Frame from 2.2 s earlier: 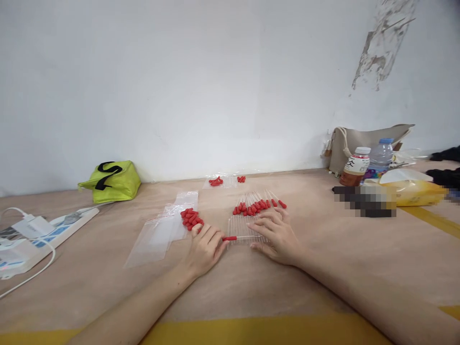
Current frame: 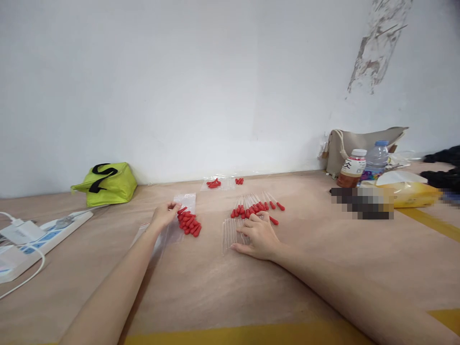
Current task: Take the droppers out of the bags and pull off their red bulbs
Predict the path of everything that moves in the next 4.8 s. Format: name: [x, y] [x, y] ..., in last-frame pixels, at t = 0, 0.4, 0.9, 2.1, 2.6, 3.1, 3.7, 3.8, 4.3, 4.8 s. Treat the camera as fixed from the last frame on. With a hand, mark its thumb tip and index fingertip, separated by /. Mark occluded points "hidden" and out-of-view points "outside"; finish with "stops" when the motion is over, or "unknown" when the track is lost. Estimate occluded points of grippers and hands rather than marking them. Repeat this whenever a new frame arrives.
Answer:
red rubber bulb: hidden hidden [240, 208] [231, 251] [211, 244] [177, 209] [181, 204] [184, 206] hidden hidden
clear glass dropper tube: hidden hidden hidden [243, 250] [265, 235] [262, 217] hidden hidden hidden hidden
left hand: [181, 203]/[179, 207] [219, 214]/[219, 215] [240, 209]/[235, 212] [229, 251]/[231, 252] [212, 245]/[216, 246] [175, 212]/[172, 205] [179, 205]/[175, 205] [183, 206]/[179, 206] [196, 206]/[195, 206] [234, 212]/[228, 218]
right hand: [233, 247]/[239, 235] [248, 219]/[250, 220] [273, 219]/[273, 222] [252, 248]/[249, 250] [270, 235]/[268, 239] [273, 222]/[269, 221] [262, 238]/[264, 228] [262, 237]/[264, 229] [270, 224]/[271, 226] [280, 216]/[278, 219]

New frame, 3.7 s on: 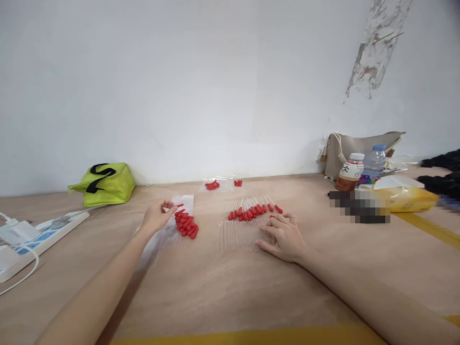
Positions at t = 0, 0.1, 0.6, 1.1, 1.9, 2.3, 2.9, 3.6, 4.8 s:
red rubber bulb: [230, 217] [230, 217] [230, 217] [233, 215] [219, 242] [220, 248] [208, 242] [207, 235] [277, 218]
clear glass dropper tube: hidden hidden hidden hidden [232, 240] [231, 249] [243, 232] [221, 241] hidden
left hand: [178, 207]/[173, 207] [181, 208]/[177, 208] [194, 208]/[194, 209] [232, 215]/[226, 221] [213, 244]/[214, 244] [220, 250]/[222, 249] [204, 245]/[208, 242] [208, 238]/[208, 242] [218, 256]/[218, 235]
right hand: [260, 242]/[262, 232] [260, 241]/[262, 232] [269, 228]/[269, 230] [278, 220]/[276, 223] [237, 242]/[232, 234] [237, 248]/[235, 248] [251, 232]/[249, 232] [223, 233]/[225, 236] [284, 219]/[283, 219]

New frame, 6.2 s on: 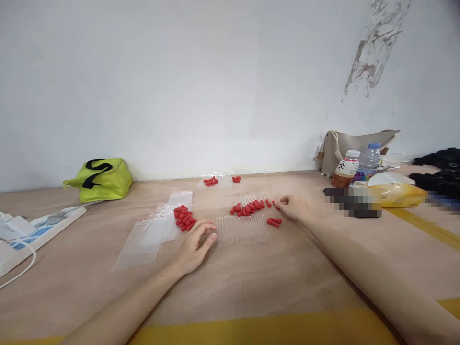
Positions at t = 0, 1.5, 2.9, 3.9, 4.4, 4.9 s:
red rubber bulb: [282, 201] [238, 242] [271, 216] stops
clear glass dropper tube: hidden [228, 242] [216, 225] hidden hidden hidden
red rubber bulb: [268, 203] [268, 203] [268, 203] [268, 203] [261, 201] [243, 234]
clear glass dropper tube: [262, 195] [262, 195] [262, 195] [262, 195] [251, 197] [234, 235]
left hand: [213, 236]/[217, 231] [224, 242]/[226, 244] [215, 232]/[221, 229] [222, 246]/[218, 219] [214, 233]/[212, 212] [230, 239]/[235, 234]
right hand: [275, 202]/[280, 205] [243, 242]/[244, 243] [273, 215]/[274, 217] [266, 203]/[271, 207] [264, 203]/[266, 204] [252, 233]/[253, 237]

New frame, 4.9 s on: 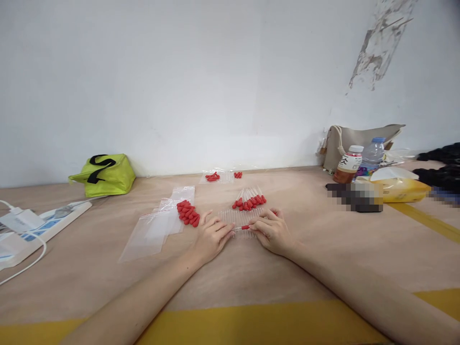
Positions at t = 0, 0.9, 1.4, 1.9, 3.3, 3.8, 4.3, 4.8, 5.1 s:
red rubber bulb: [245, 227] [244, 238] [280, 195] [272, 207] stops
clear glass dropper tube: [236, 228] [234, 238] [211, 215] [217, 221] hidden hidden hidden hidden hidden
red rubber bulb: hidden hidden hidden [263, 199] [264, 199] [268, 192] [246, 230] [244, 236] [244, 236]
clear glass dropper tube: hidden hidden hidden hidden hidden [262, 179] [234, 230] [234, 235] [234, 235]
left hand: [232, 232]/[237, 228] [223, 236]/[228, 237] [205, 219]/[211, 209] [218, 227]/[219, 219] [216, 224]/[219, 214] [216, 223]/[218, 211] [227, 232]/[233, 226] [229, 235]/[230, 236] [228, 236]/[230, 237]
right hand: [253, 226]/[254, 230] [251, 237]/[250, 238] [280, 197]/[281, 194] [274, 206]/[275, 208] [264, 201]/[267, 202] [268, 195]/[270, 200] [250, 231]/[246, 229] [249, 234]/[249, 235] [253, 234]/[248, 236]

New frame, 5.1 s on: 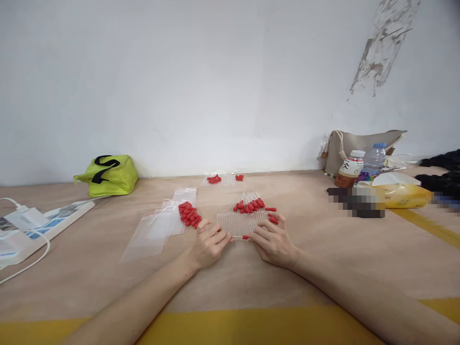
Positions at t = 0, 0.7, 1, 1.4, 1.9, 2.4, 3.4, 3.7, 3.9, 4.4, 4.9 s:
red rubber bulb: [246, 238] [274, 204] [272, 208] [271, 209] [271, 209] [271, 209] [271, 209] [271, 209] [271, 209] [271, 209] hidden
clear glass dropper tube: [235, 238] [214, 216] [215, 221] [216, 228] hidden hidden hidden hidden hidden hidden hidden
red rubber bulb: hidden [261, 203] [261, 203] [261, 203] [261, 202] [268, 188] [246, 238] [245, 242] [253, 237] [281, 199] [272, 209]
clear glass dropper tube: hidden hidden hidden hidden hidden [254, 189] [239, 239] [237, 242] [231, 237] [207, 213] [213, 221]
left hand: [229, 238]/[231, 239] [207, 225]/[216, 219] [210, 226]/[218, 222] [214, 226]/[218, 224] [211, 220]/[213, 220] [212, 220]/[214, 220] [234, 238]/[238, 235] [233, 241]/[235, 241] [223, 235]/[226, 236] [203, 224]/[212, 208] [203, 231]/[214, 217]
right hand: [254, 237]/[249, 239] [277, 204]/[278, 205] [275, 208]/[276, 209] [279, 204]/[277, 208] [262, 205]/[262, 201] [269, 194]/[265, 191] [247, 240]/[245, 236] [249, 243]/[246, 242] [257, 238]/[253, 239] [282, 201]/[284, 199] [277, 210]/[277, 211]

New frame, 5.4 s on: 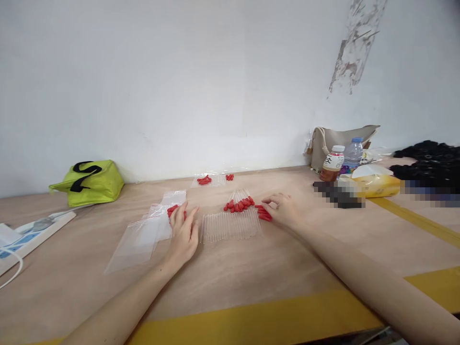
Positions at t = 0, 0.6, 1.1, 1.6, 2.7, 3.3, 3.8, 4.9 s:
red rubber bulb: [251, 201] [247, 202] [240, 224] [238, 233] [243, 231] [270, 202] [266, 206] hidden
clear glass dropper tube: hidden hidden [224, 223] [229, 234] [225, 234] [201, 218] [205, 225] hidden
left hand: [194, 222]/[200, 208] [198, 225]/[208, 218] [213, 229]/[218, 216] [223, 236]/[226, 235] [212, 234]/[217, 234] [192, 230]/[204, 218] [201, 231]/[207, 223] [193, 222]/[199, 218]
right hand: [264, 204]/[262, 204] [249, 201]/[243, 202] [248, 225]/[243, 225] [239, 240]/[234, 228] [249, 231]/[243, 230] [271, 201]/[274, 203] [273, 204]/[274, 209] [250, 197]/[254, 197]

